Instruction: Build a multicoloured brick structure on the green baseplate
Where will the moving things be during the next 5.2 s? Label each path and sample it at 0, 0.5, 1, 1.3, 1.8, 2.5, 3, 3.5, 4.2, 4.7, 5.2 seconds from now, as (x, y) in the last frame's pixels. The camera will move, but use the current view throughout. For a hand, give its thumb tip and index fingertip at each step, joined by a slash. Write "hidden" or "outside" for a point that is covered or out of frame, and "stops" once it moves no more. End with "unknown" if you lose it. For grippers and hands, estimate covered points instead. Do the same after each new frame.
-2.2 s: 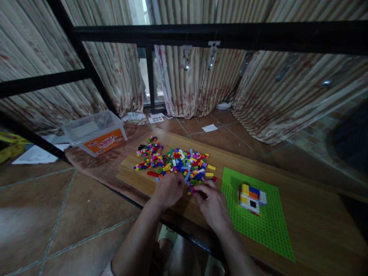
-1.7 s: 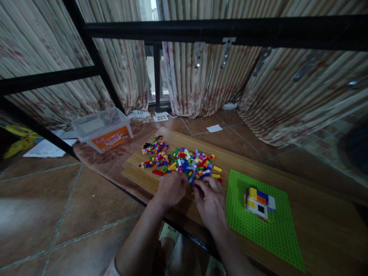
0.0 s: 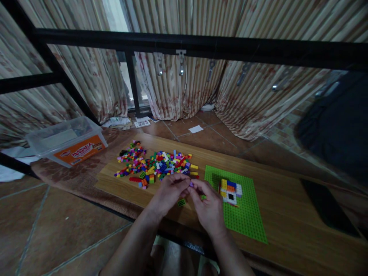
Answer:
small purple brick: (191, 185) (229, 191) (237, 188) (237, 187) (236, 187) hidden hidden hidden hidden hidden hidden
lime green brick: (181, 202) (181, 202) (181, 202) (181, 202) (181, 202) (181, 202) (181, 202) (181, 203) (182, 204) (198, 191) (210, 189)
left hand: (194, 181)/(193, 184) (219, 189)/(217, 188) (221, 199)/(219, 187) (222, 201)/(222, 191) (219, 201)/(219, 191) (216, 199)/(216, 189) (213, 198)/(215, 189) (193, 175)/(194, 171) (178, 166)/(177, 165) (195, 182)/(198, 181) (210, 191)/(211, 192)
right hand: (191, 189)/(188, 184) (232, 196)/(229, 191) (240, 190)/(236, 187) (240, 190)/(235, 188) (238, 189)/(235, 189) (244, 185)/(242, 182) (238, 185)/(235, 181) (259, 185)/(254, 180) (184, 208)/(178, 203) (201, 193)/(197, 190) (214, 191)/(211, 192)

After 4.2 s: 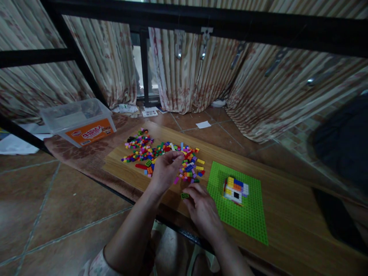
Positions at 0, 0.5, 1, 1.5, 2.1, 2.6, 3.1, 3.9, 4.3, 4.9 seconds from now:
lime green brick: (185, 195) (203, 185) (216, 184) (237, 191) (231, 189) stops
left hand: (186, 157)/(185, 156) (201, 176)/(205, 175) (216, 187)/(217, 187) (219, 189)/(222, 185) (223, 197)/(227, 187) (224, 201)/(227, 187) (225, 203)/(227, 186) (225, 201)/(225, 183) (225, 201)/(229, 182) (223, 207)/(233, 186)
right hand: (187, 199)/(181, 194) (207, 187)/(202, 184) (221, 187)/(217, 187) (240, 195)/(238, 190) (236, 192)/(235, 187) (238, 187)/(247, 181) (236, 186)/(244, 181) (234, 186)/(241, 179) (265, 187)/(258, 186) (256, 185)/(250, 180)

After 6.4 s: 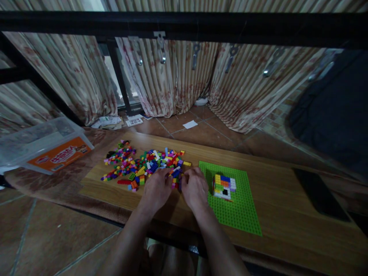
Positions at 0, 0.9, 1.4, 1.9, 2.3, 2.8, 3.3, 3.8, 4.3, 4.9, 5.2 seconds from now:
dark blue brick: hidden (178, 171) (193, 180) (236, 189) (229, 190) (229, 193) (233, 192) stops
left hand: (169, 176)/(172, 171) (171, 174)/(173, 173) (189, 178)/(191, 180) (204, 185)/(207, 186) (212, 191)/(213, 185) (212, 191)/(214, 184) (224, 187)/(216, 178) (222, 187)/(217, 183) (220, 187)/(218, 182) (221, 191)/(230, 189) (220, 190)/(227, 189)
right hand: (186, 176)/(183, 176) (187, 175)/(184, 169) (196, 184)/(192, 176) (238, 194)/(238, 189) (233, 192)/(230, 188) (233, 196)/(230, 191) (238, 197)/(234, 193) (237, 196)/(231, 190) stops

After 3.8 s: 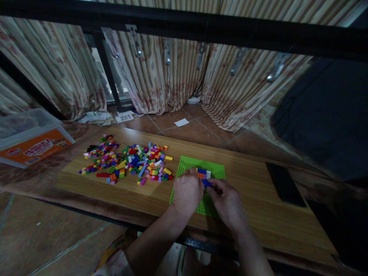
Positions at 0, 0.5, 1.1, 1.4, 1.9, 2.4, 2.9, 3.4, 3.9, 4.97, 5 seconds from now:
left hand: (198, 180)/(194, 176) (195, 179)/(195, 175) (195, 183)/(203, 181) (195, 182)/(201, 181) (196, 182)/(202, 183) (196, 185)/(201, 180) (190, 176)/(192, 168) (198, 176)/(196, 171) (198, 175)/(197, 173) (192, 172)/(195, 181) (192, 172)/(195, 181)
right hand: (210, 187)/(206, 182) (210, 185)/(207, 182) (210, 185)/(208, 181) (209, 186)/(208, 182) (209, 185)/(207, 180) (207, 183)/(205, 178) (207, 183)/(204, 180) (206, 182)/(203, 179) (208, 180)/(206, 179) (221, 171)/(216, 170) (218, 171)/(215, 169)

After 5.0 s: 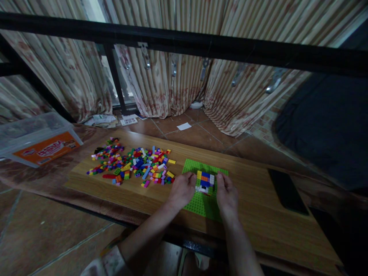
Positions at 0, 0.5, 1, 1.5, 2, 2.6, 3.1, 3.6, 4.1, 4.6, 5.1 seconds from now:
long yellow brick: (170, 175) (170, 175) (170, 175) (170, 175) (170, 175) (170, 175) (171, 175) (173, 176) (174, 177) (201, 189) (209, 188)
left hand: (194, 176)/(197, 185) (198, 182)/(199, 185) (192, 182)/(197, 179) (156, 156)/(158, 155) (136, 158)/(139, 155) (137, 160)/(140, 156) (147, 162)/(150, 159) (150, 163)/(152, 160) (174, 177)/(175, 176) (200, 187)/(198, 192) (194, 178)/(195, 183)
right hand: (220, 176)/(216, 174) (210, 177)/(209, 172) (223, 175)/(219, 173) (177, 185)/(173, 182) (176, 182)/(177, 176) (171, 174)/(172, 172) (167, 174)/(167, 176) (165, 174)/(161, 175) (175, 173)/(173, 178) (204, 193)/(200, 188) (213, 191)/(211, 190)

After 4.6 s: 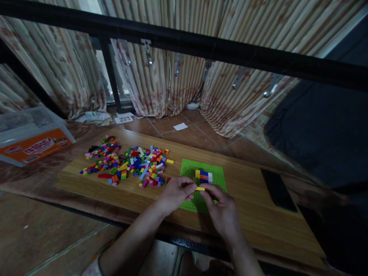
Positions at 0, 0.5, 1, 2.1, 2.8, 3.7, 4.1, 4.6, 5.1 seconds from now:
long yellow brick: (200, 189) (208, 188) (203, 185) stops
long yellow brick: (170, 161) (170, 161) (170, 161) hidden hidden (201, 189) stops
left hand: (200, 186)/(197, 191) (193, 178)/(194, 183) (198, 181)/(197, 180) (169, 164)/(175, 159) (181, 174)/(182, 175) (187, 177)/(186, 186) (190, 183)/(190, 184) (196, 184)/(190, 180) (195, 184)/(191, 181)
right hand: (203, 193)/(199, 188) (212, 191)/(209, 189) (207, 186)/(204, 186) (219, 182)/(216, 181) (213, 187)/(211, 185) (205, 191)/(202, 191) (202, 188)/(201, 189) stops

